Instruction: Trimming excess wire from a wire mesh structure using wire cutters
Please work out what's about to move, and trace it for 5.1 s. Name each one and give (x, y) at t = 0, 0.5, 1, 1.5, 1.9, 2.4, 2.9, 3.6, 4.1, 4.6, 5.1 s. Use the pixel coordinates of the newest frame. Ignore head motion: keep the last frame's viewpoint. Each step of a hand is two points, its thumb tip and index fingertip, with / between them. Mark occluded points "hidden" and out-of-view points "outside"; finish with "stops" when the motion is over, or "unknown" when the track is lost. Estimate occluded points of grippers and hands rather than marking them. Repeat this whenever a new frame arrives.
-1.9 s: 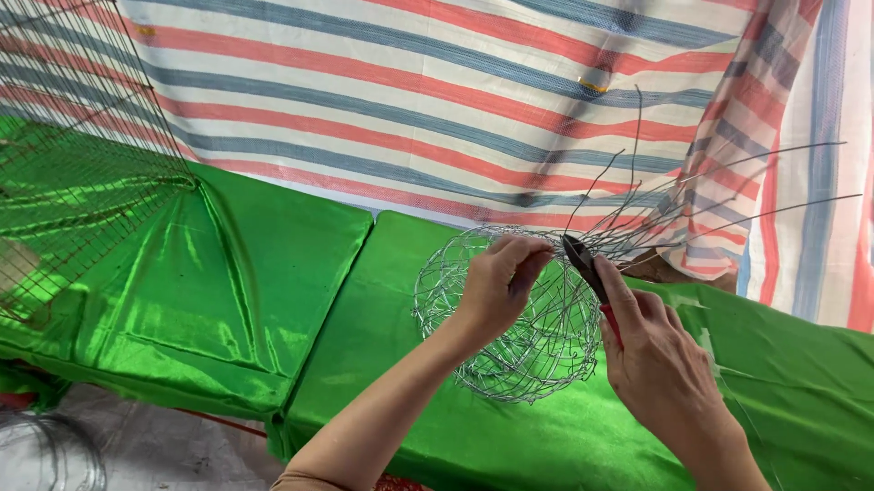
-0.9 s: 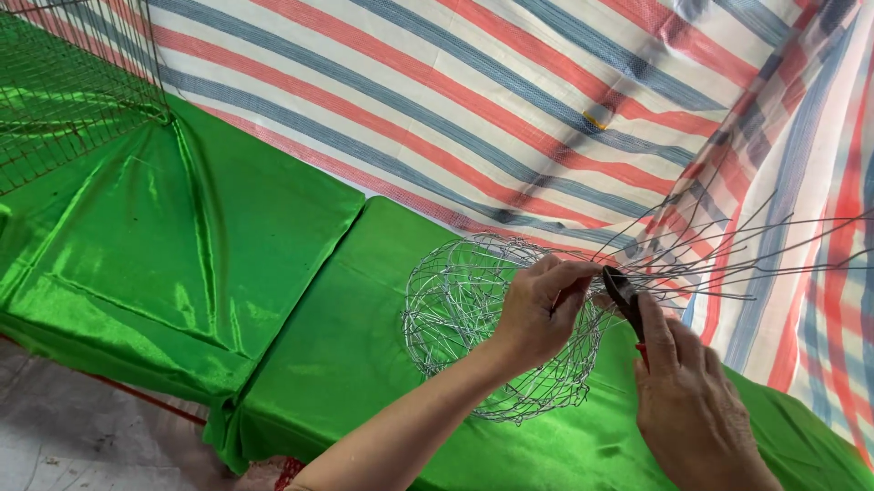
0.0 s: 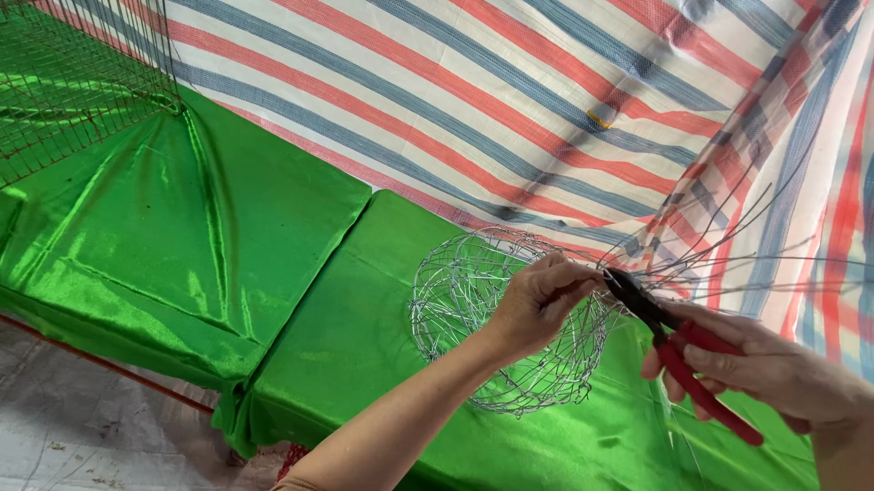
red-handled wire cutters: (683, 338) (689, 332) (640, 341) (677, 322) (634, 317) (647, 304) (637, 332) (701, 304) (628, 304) (637, 302) (643, 303)
round silver wire mesh structure: (509, 322) (509, 324) (514, 320) (512, 319) (516, 319) (517, 318) (522, 321) (526, 319) (526, 322) (525, 318) (526, 304)
left hand: (592, 286)/(604, 277) (592, 272)/(602, 261) (586, 264)/(597, 254) (591, 262)/(601, 254) (584, 257)/(594, 247) (589, 262)/(599, 249) (587, 261)/(597, 253) (581, 268)/(596, 258) (579, 256)/(588, 243) (498, 254)/(495, 248) (513, 294)/(500, 299)
right hand: (683, 358)/(646, 320) (694, 323)/(645, 272) (630, 345)/(605, 323) (674, 308)/(666, 272) (610, 339)/(616, 324) (655, 321)/(653, 286) (618, 342)/(602, 312) (702, 300)/(692, 290) (625, 329)/(645, 298) (623, 329)/(636, 276) (623, 330)/(638, 276)

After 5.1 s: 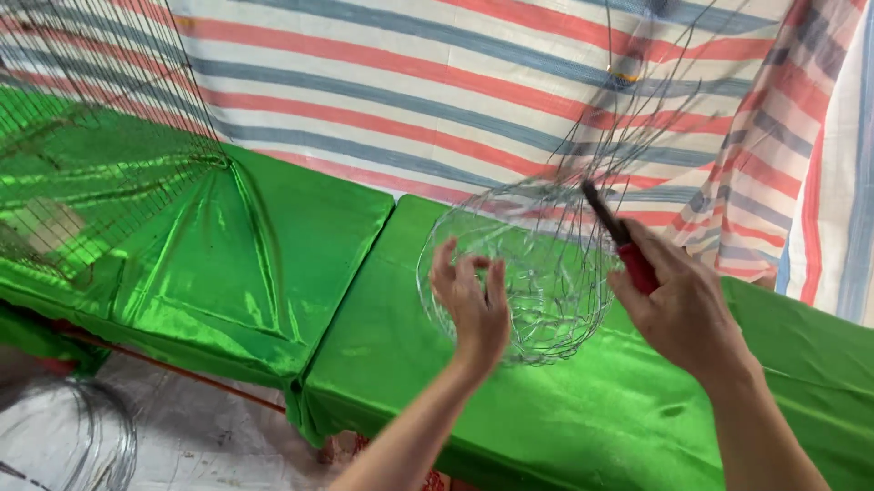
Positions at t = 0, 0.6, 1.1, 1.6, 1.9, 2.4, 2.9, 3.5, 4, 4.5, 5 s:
red-handled wire cutters: (628, 251) (647, 295) (661, 309) (689, 280) (678, 273) (661, 274) (611, 291) (611, 271) (638, 283) (658, 269) (650, 246)
round silver wire mesh structure: (516, 273) (524, 285) (542, 280) (558, 277) (553, 282) (538, 286) (485, 284) (508, 259) (518, 259) (535, 261) (527, 270)
left hand: (498, 266)/(494, 273) (598, 233)/(599, 241) (617, 236)/(623, 254) (610, 243)/(619, 227) (576, 207)/(584, 182) (536, 239)/(511, 232) (491, 288)/(462, 271) (576, 214)/(578, 212) (598, 238)/(607, 241) (596, 227)/(598, 232) (579, 226)/(586, 239)
right hand: (610, 282)/(619, 224) (620, 313)/(628, 267) (641, 332)/(639, 279) (697, 311)/(689, 242) (676, 297)/(671, 229) (646, 296)/(658, 236) (595, 313)/(599, 266) (602, 299)/(595, 251) (630, 310)/(617, 258) (650, 289)/(644, 231) (655, 272)/(647, 208)

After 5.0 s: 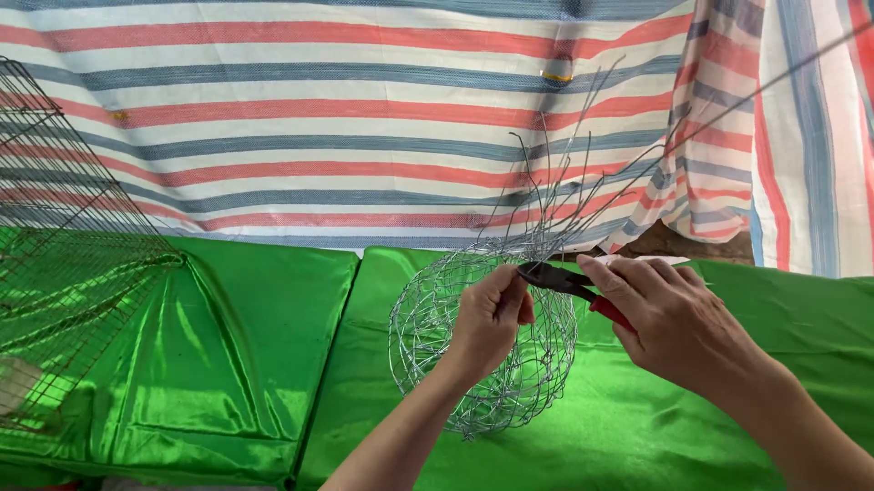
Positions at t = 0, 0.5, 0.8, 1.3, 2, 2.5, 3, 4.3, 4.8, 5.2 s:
red-handled wire cutters: (595, 295) (595, 312) (602, 302) (605, 280) (595, 306) (587, 320) (545, 310) (572, 322) (546, 312) (580, 297)
round silver wire mesh structure: (483, 341) (476, 343) (475, 341) (488, 337) (489, 333) (489, 339) (455, 361) (452, 349) (436, 359) (442, 364)
left hand: (524, 285)/(534, 298) (524, 289)/(538, 291) (525, 294)/(534, 293) (538, 293)/(549, 298) (449, 280)/(437, 253) (442, 277)/(444, 281) (405, 362)/(385, 345) (547, 323)/(548, 290) (525, 305)/(523, 281) (519, 275)/(516, 270)
right hand: (607, 317)/(583, 260) (592, 335)/(561, 284) (615, 323)/(579, 270) (665, 282)/(598, 277) (587, 337)/(578, 278) (572, 342)/(569, 284) (537, 334)/(523, 278) (539, 344)/(548, 349) (529, 337)/(525, 331) (580, 325)/(556, 286)

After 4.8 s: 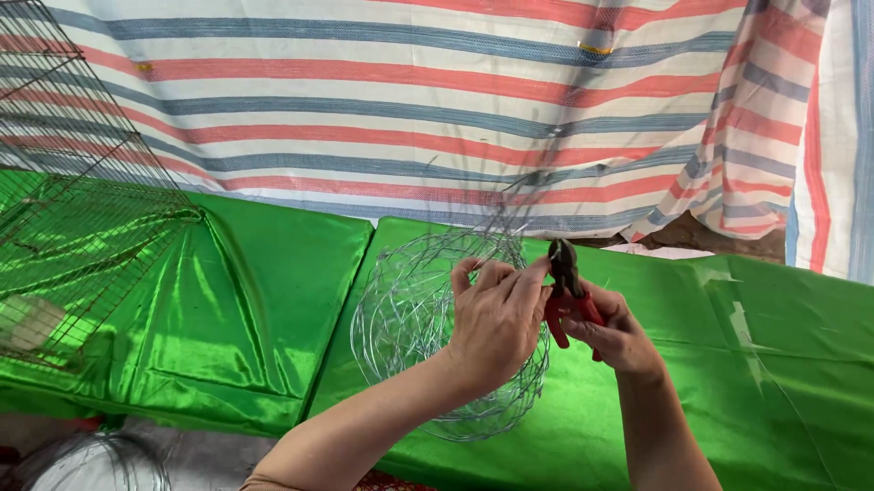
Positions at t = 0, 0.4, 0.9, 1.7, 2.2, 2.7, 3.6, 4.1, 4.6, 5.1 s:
red-handled wire cutters: (569, 296) (606, 283) (634, 317) (630, 285) (625, 304) (633, 292) (617, 304) (654, 272) (610, 316) (620, 254)
left hand: (548, 287)/(548, 261) (544, 255)/(541, 249) (564, 264)/(555, 257) (563, 263)/(554, 256) (562, 261)/(554, 252) (564, 263)/(558, 249) (558, 261)/(555, 241) (548, 245)/(543, 243) (551, 263)/(551, 252) (561, 256)/(561, 250)
right hand: (549, 320)/(545, 313) (604, 312)/(581, 269) (628, 347)/(605, 289) (647, 307)/(618, 248) (614, 331)/(593, 274) (657, 313)/(613, 255) (614, 329)/(589, 308) (638, 261)/(609, 218) (614, 333)/(574, 300) (665, 279)/(648, 273)

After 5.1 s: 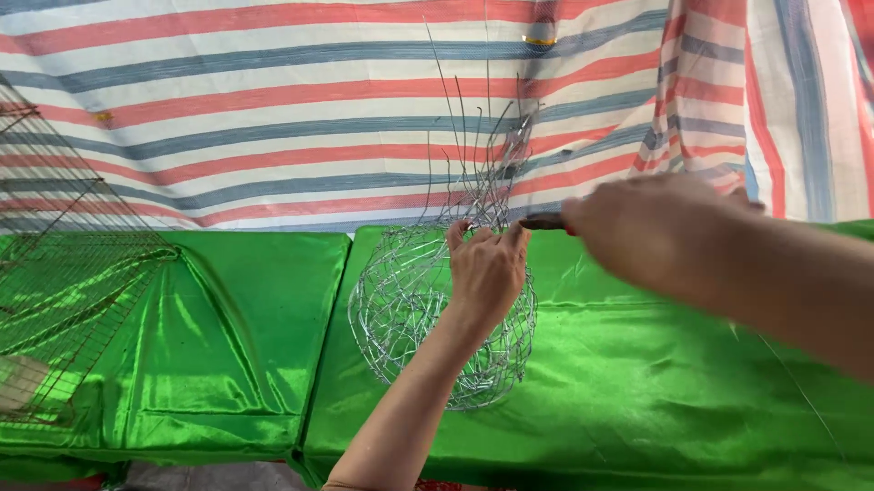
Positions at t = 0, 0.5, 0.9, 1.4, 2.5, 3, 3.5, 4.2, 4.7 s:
red-handled wire cutters: (574, 222) (577, 234) (569, 272) (614, 223) (581, 240) (585, 246) (583, 233) (572, 242) (557, 231)
left hand: (523, 234)/(522, 229) (505, 236)/(504, 234) (507, 239)/(508, 225) (519, 238)/(520, 231) (513, 239)/(513, 219) (510, 242)/(512, 221) (510, 247)/(513, 224) (507, 241)/(511, 231) (506, 223)/(504, 229)
right hand: (616, 238)/(601, 237) (594, 260)/(567, 236) (570, 287)/(547, 277) (591, 235)/(588, 214) (585, 261)/(544, 220) (589, 270)/(552, 227) (592, 257)/(548, 224) (579, 259)/(561, 235) (563, 250)/(565, 223)

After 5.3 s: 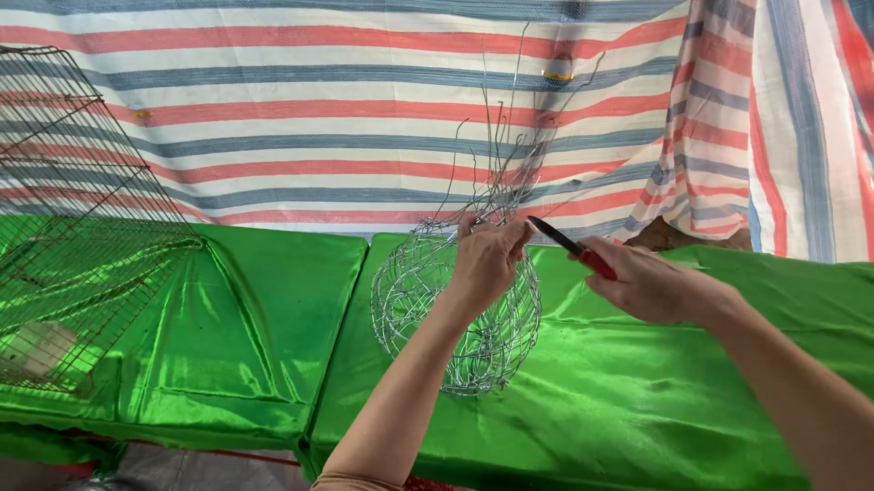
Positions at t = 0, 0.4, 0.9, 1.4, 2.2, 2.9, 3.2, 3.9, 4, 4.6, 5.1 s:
red-handled wire cutters: (584, 254) (591, 254) (580, 278) (568, 244) (601, 250) (565, 295) (580, 245) (594, 288) (575, 298) (598, 244) (589, 284)
right hand: (591, 280)/(584, 271) (593, 264)/(588, 242) (573, 282)/(567, 295) (581, 270)/(590, 259) (597, 262)/(592, 234) (575, 290)/(540, 289) (592, 272)/(587, 266) (583, 295)/(569, 297) (581, 296)/(548, 293) (593, 260)/(597, 251) (587, 292)/(558, 293)

